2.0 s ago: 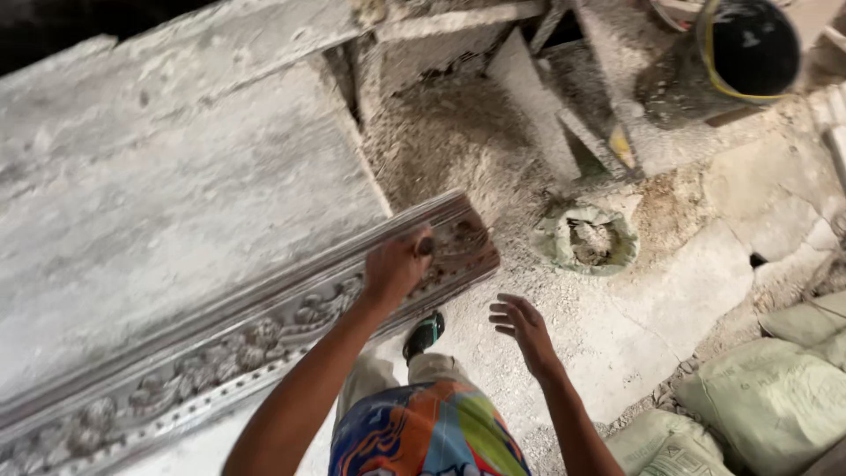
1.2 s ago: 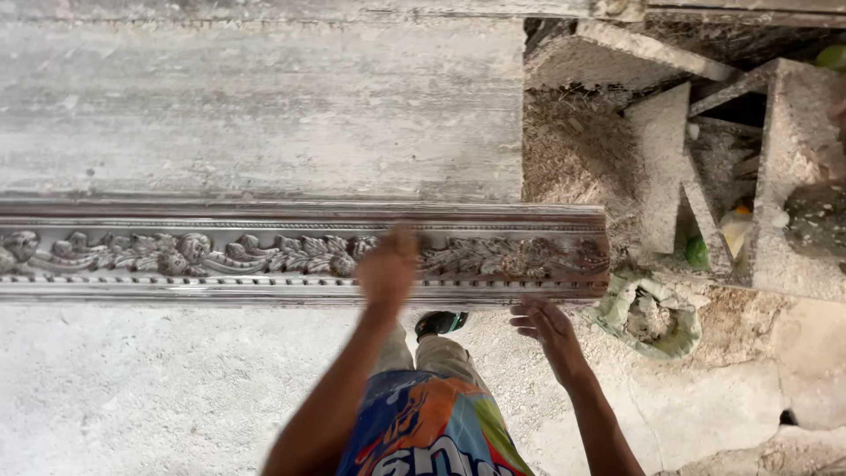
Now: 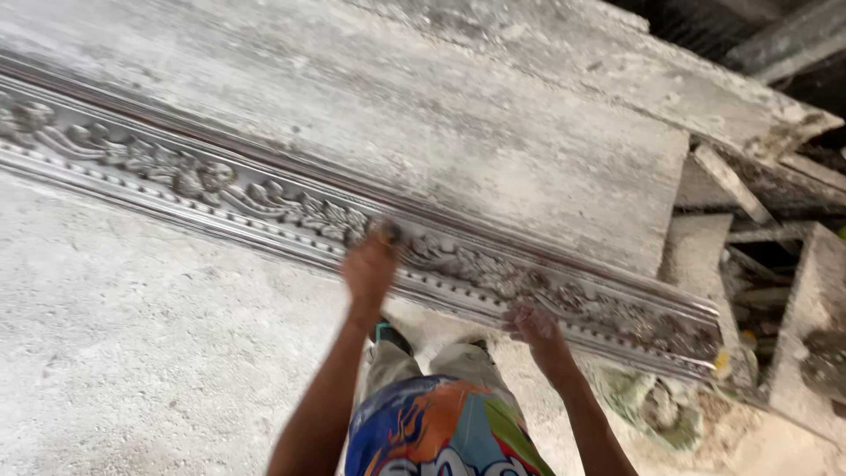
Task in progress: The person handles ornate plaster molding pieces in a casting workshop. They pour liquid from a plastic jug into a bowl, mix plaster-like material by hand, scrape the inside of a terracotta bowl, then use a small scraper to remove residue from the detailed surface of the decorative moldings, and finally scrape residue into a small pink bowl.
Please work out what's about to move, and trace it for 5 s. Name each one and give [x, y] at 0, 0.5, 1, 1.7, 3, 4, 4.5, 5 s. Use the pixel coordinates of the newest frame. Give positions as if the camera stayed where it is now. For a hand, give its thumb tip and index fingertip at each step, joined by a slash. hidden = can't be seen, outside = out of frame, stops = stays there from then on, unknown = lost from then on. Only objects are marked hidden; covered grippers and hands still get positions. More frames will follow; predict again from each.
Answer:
paintbrush with black and orange handle: [390, 235] [349, 213] [269, 201] [212, 170] outside outside outside outside
left hand: [382, 237]/[373, 232] [353, 222]/[335, 236] [268, 202]/[261, 226] [224, 176]/[217, 162] outside outside outside outside
right hand: [522, 314]/[513, 303] [462, 292]/[453, 285] [428, 249]/[420, 247] [327, 220]/[326, 220] [157, 144]/[165, 147] outside/[13, 116] outside/[11, 103] outside

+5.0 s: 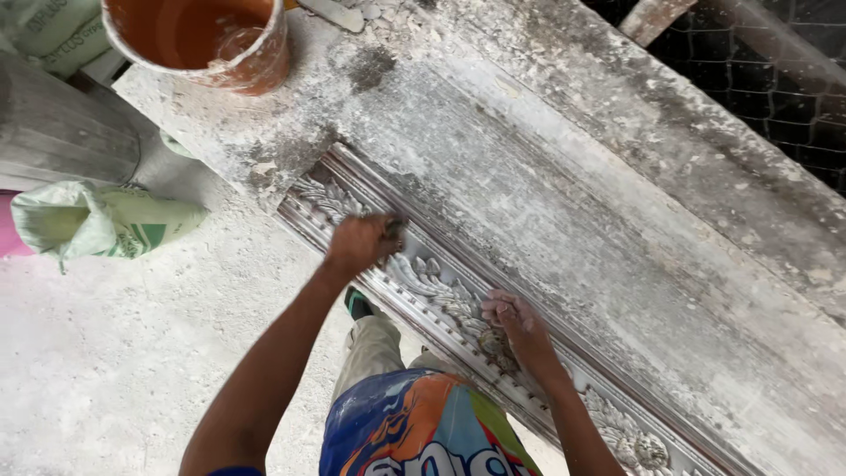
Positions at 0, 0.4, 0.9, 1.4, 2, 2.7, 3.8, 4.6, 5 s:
paintbrush with black and orange handle: [391, 231] [310, 207] [336, 167] [493, 276] [723, 442] outside outside outside outside
left hand: [390, 234]/[395, 216] [324, 209]/[324, 211] [342, 174]/[319, 192] [495, 293]/[487, 279] [727, 467]/[717, 444] outside outside outside outside
right hand: [502, 307]/[491, 295] [470, 302]/[465, 293] [455, 336]/[455, 327] [491, 444]/[496, 425] outside outside outside outside outside

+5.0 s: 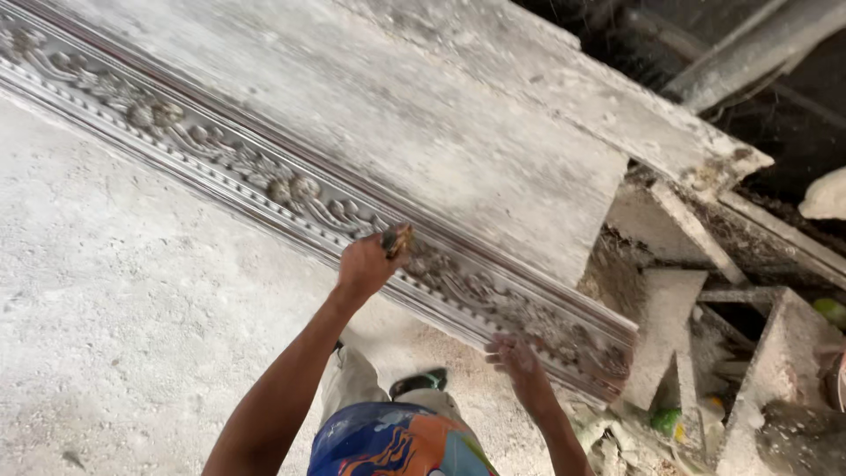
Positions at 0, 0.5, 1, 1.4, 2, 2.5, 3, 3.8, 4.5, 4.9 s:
paintbrush with black and orange handle: [398, 242] [325, 203] [217, 124] [132, 97] [13, 41] outside outside outside outside hidden
left hand: [400, 241]/[399, 228] [319, 213]/[320, 185] [228, 131]/[214, 134] [135, 102]/[134, 81] [21, 44]/[12, 36] outside outside outside outside outside
right hand: [504, 345]/[494, 336] [408, 299]/[406, 294] [298, 215]/[299, 217] [214, 138]/[220, 141] [94, 64]/[120, 76] outside outside outside outside outside

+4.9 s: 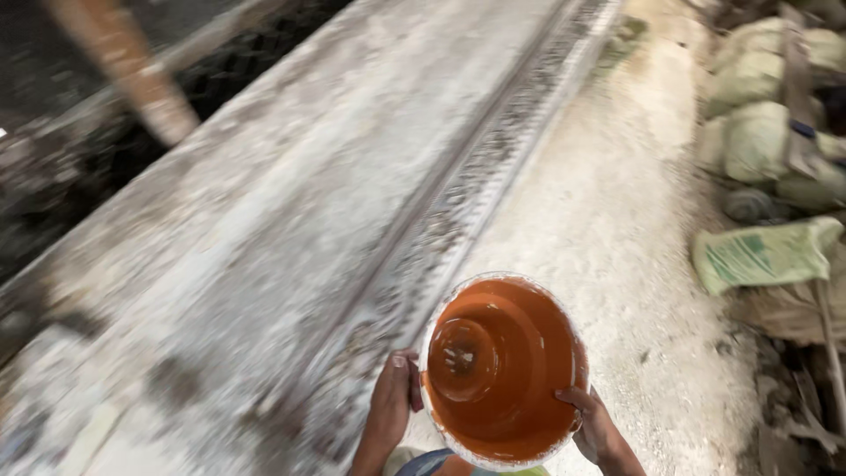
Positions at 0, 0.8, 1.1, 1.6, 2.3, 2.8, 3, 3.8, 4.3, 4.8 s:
orange bucket with plaster-crusted rim: [504, 372] [602, 264] [659, 180] [705, 84] [763, 0] outside outside outside outside outside
left hand: [399, 356]/[422, 363] [592, 200]/[576, 212] [667, 103]/[650, 110] [696, 30]/[692, 41] outside outside outside outside outside outside
right hand: [565, 396]/[554, 375] [661, 268]/[651, 271] [706, 195]/[686, 204] [752, 88]/[749, 92] [793, 10]/[792, 12] outside outside outside outside outside

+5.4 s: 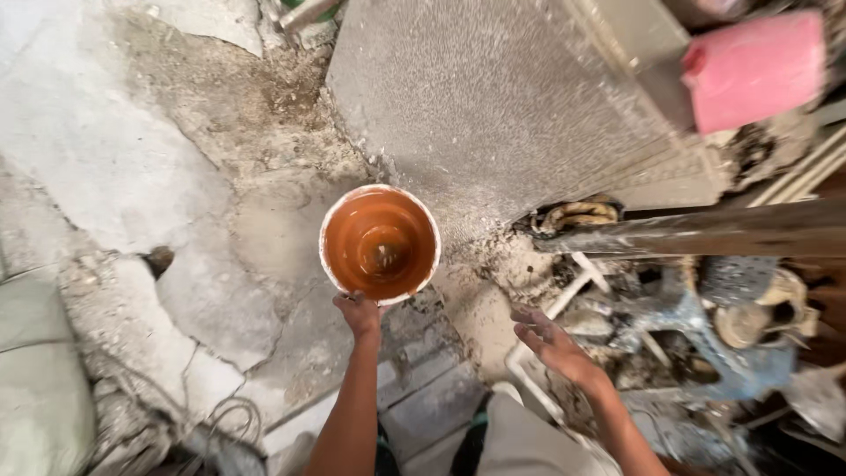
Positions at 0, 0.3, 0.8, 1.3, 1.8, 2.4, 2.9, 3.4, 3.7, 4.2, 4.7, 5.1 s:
pink plastic water dipper: [753, 70] [753, 70] [753, 70] [502, 177] [555, 285] [552, 287] [560, 292] [554, 290] [553, 290] [553, 294] [550, 291] [548, 290]
left hand: [359, 287]/[350, 290] [354, 282]/[327, 297] [669, 90]/[741, 56] [478, 265]/[468, 238] [530, 308]/[514, 306] [525, 306]/[508, 307] [531, 309]/[513, 312] [523, 309]/[508, 311] [521, 306]/[506, 308] [521, 305]/[506, 317] [519, 303]/[504, 307] [516, 302]/[501, 307]
right hand: [517, 329]/[514, 312] [519, 337]/[511, 305] [602, 328]/[593, 312] [589, 339]/[588, 330] [600, 296]/[608, 285] [618, 305]/[616, 285] [617, 310]/[614, 291] stops

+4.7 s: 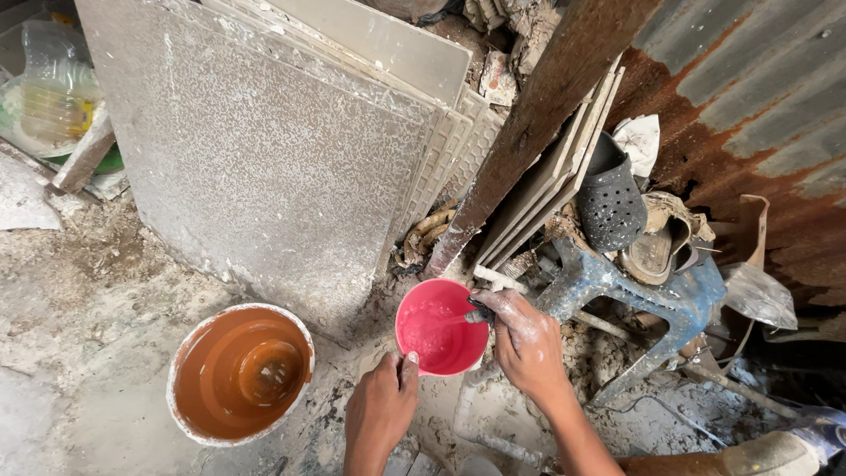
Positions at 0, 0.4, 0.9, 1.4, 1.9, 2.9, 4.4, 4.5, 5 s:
pink plastic water dipper: [442, 327] [440, 327] [435, 321] [429, 316] [427, 318] [426, 322] stops

